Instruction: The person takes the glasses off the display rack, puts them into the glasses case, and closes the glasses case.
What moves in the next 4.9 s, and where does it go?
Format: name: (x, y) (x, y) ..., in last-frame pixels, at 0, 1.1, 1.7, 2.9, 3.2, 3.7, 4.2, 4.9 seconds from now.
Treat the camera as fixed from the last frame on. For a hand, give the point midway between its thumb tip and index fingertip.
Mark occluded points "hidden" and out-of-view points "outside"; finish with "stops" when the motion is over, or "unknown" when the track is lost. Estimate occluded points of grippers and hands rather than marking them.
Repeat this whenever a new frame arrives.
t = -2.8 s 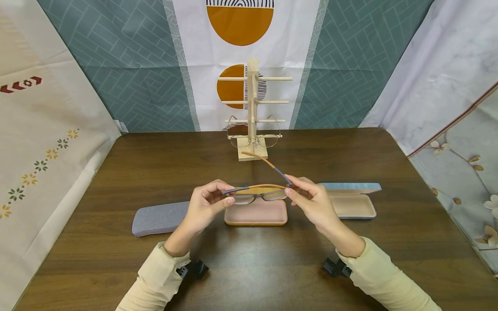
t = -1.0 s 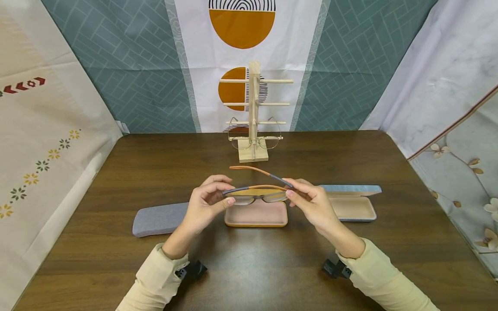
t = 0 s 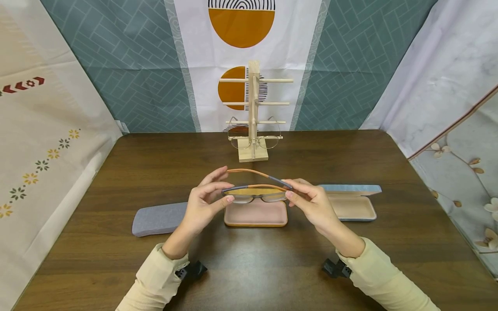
dark-framed glasses with orange temple tips: (258, 196) (257, 196) (258, 195) (261, 197) (260, 198) (260, 202) (259, 206) (258, 207)
left hand: (230, 193) (231, 195) (232, 194) (235, 206) (234, 207) (234, 209) stops
right hand: (282, 188) (281, 190) (281, 189) (283, 191) (283, 193) (282, 198) (282, 203) (279, 205)

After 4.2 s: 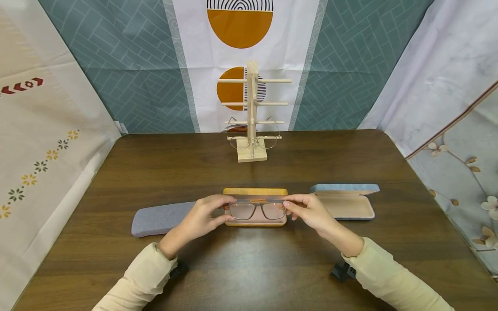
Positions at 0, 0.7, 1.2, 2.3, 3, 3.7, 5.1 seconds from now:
left hand: (232, 212) (233, 211) (234, 212) (231, 213) (226, 212) (216, 197) (229, 193)
right hand: (281, 203) (278, 205) (277, 206) (275, 208) (276, 209) (287, 198) (279, 189)

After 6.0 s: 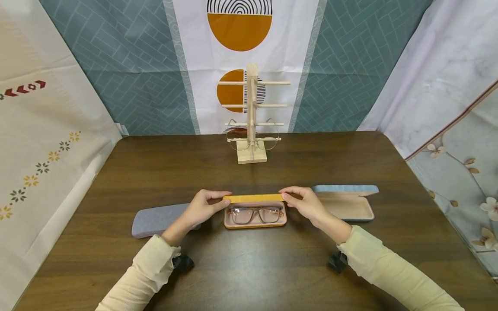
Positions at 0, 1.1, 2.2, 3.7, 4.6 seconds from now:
left hand: (228, 199) (228, 206) (223, 192) (214, 144) (225, 136)
right hand: (278, 194) (278, 202) (281, 189) (279, 142) (276, 136)

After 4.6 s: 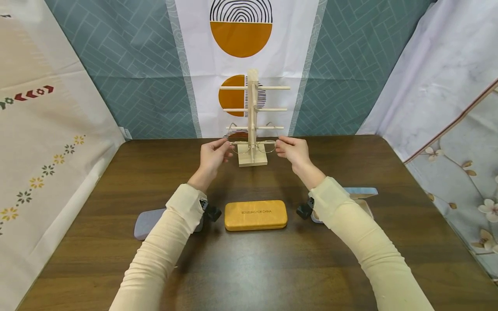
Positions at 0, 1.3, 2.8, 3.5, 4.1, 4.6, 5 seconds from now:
gold wire-framed glasses: (253, 144) (253, 144) (252, 155) (253, 164) (254, 171) (253, 177) (253, 181)
left hand: (226, 139) (225, 139) (222, 150) (222, 159) (223, 167) (223, 173) (223, 177)
right hand: (276, 139) (276, 138) (278, 150) (278, 158) (280, 166) (279, 173) (278, 176)

